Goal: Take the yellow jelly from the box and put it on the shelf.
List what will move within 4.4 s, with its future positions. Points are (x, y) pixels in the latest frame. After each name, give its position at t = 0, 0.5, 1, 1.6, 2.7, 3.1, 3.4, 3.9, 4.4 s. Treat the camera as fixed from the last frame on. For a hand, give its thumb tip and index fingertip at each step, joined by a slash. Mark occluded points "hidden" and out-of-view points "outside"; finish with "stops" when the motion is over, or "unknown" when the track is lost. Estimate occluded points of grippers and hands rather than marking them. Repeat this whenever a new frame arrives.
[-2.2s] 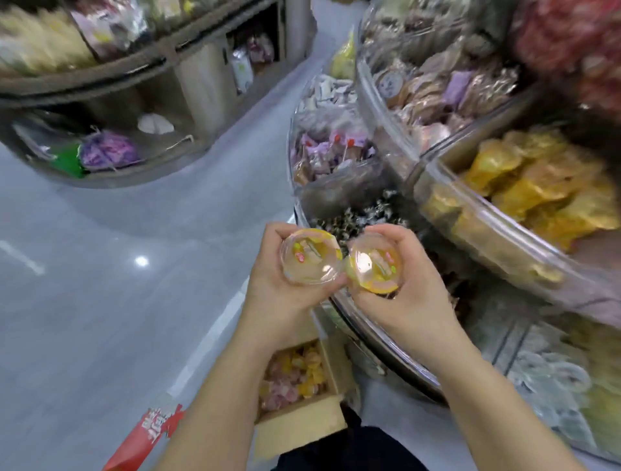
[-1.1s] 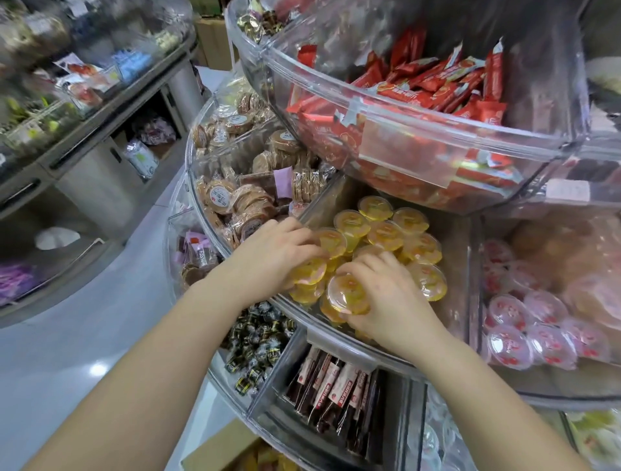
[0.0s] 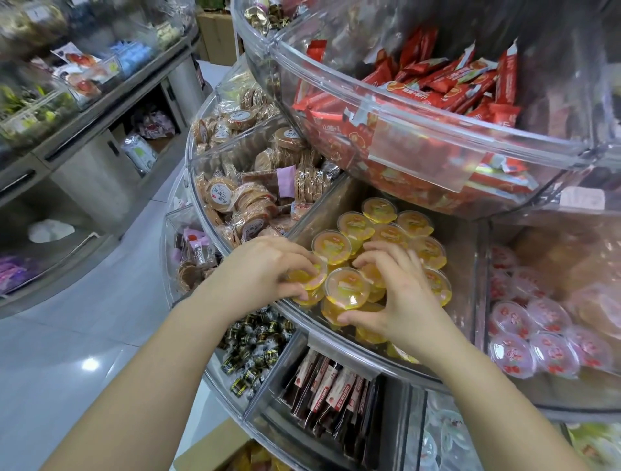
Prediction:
yellow jelly cup: hidden hidden hidden hidden (98, 435) (348, 297) (384, 297) (377, 308) (379, 308)
yellow jelly cup: hidden hidden hidden hidden (188, 425) (463, 318) (443, 314) (420, 324) (426, 325)
left hand: (310, 294)/(317, 271) (209, 310)/(216, 301) outside (247, 453)/(231, 459) (141, 456)/(94, 399) (352, 333)/(366, 265) (384, 327)/(402, 272) (382, 336)/(399, 276) (382, 344)/(398, 276)
right hand: (335, 321)/(351, 268) (248, 343)/(242, 341) outside (254, 455)/(254, 439) (163, 464)/(165, 384) (434, 354)/(440, 287) (428, 342)/(417, 285) (413, 362)/(411, 302) (415, 359)/(410, 289)

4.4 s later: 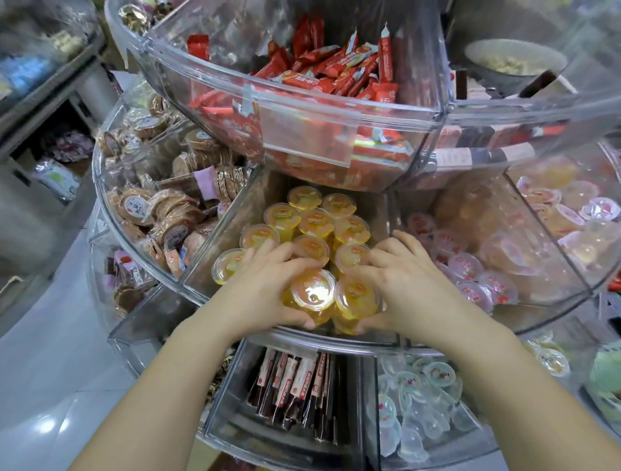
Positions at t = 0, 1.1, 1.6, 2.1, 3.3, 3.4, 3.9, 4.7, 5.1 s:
yellow jelly cup: (356, 296) (351, 298) (353, 312) (356, 298) hidden hidden hidden hidden hidden
left hand: (318, 323)/(326, 256) (312, 308)/(329, 259) (356, 288)/(351, 279) (360, 273)/(343, 270) (279, 265)/(282, 229) (276, 263)/(280, 229) (248, 278)/(258, 251) outside outside
right hand: (350, 330)/(338, 266) (370, 324)/(349, 281) (371, 356)/(374, 317) (368, 338)/(372, 314) (296, 298)/(289, 248) (295, 296)/(289, 246) (316, 318)/(308, 283) outside outside

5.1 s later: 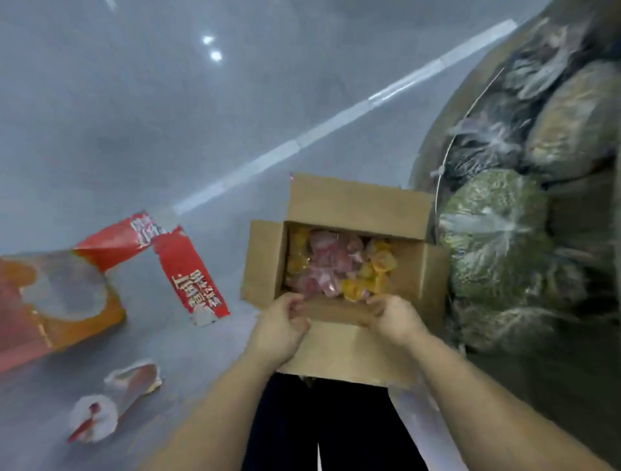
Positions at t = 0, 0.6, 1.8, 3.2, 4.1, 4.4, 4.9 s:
left hand: (305, 320)/(306, 300) (292, 253)/(301, 258) unknown
right hand: (364, 322)/(364, 309) (341, 287)/(338, 274) unknown

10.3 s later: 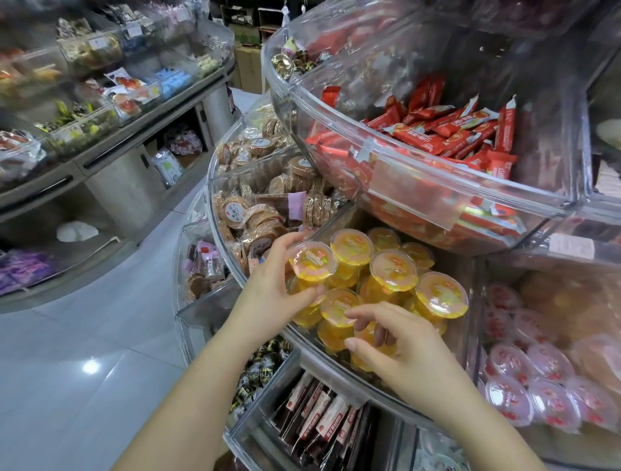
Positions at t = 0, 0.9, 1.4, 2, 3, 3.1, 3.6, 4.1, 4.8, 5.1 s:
yellow jelly cup: hidden hidden hidden outside (285, 405) (336, 376) (348, 309) (344, 291) stops
yellow jelly cup: hidden hidden outside outside (399, 450) (445, 416) (393, 325) (390, 311) stops
left hand: (329, 291)/(311, 232) outside outside outside (324, 463)/(302, 378) (368, 425)/(356, 348) (342, 337)/(350, 278) (342, 318)/(351, 278) (337, 311)/(336, 271) (156, 392)/(164, 380)
right hand: (345, 344)/(335, 319) outside (247, 463)/(245, 455) outside/(225, 463) (383, 466)/(367, 396) (413, 416)/(411, 369) (390, 352)/(373, 298) (383, 337)/(379, 303) (374, 332)/(382, 298) (166, 450)/(156, 429)

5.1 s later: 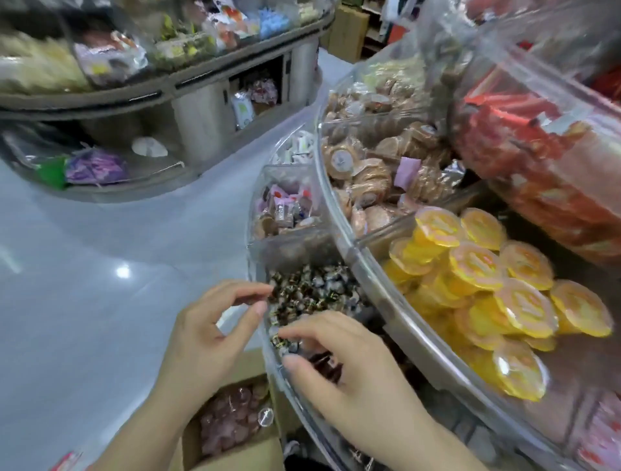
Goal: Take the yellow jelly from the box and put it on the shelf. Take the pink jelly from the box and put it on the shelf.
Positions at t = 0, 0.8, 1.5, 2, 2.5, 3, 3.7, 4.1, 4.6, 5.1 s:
yellow jelly cup: hidden hidden (228, 424) (199, 429) (172, 383) (473, 390) outside outside (557, 351) (567, 356)
pink jelly cup: hidden hidden hidden (232, 424) (246, 389) outside outside outside outside outside
left hand: (270, 302)/(279, 294) (217, 426)/(219, 421) (236, 438)/(232, 409) (210, 422)/(204, 422) (196, 404)/(178, 373) (500, 451)/(510, 321) outside outside (538, 383)/(556, 318) (547, 382)/(574, 333)
right hand: (281, 356)/(271, 334) (253, 406)/(251, 387) (221, 427)/(225, 424) (227, 439)/(231, 430) (208, 417)/(222, 396) outside/(618, 408) outside outside outside outside

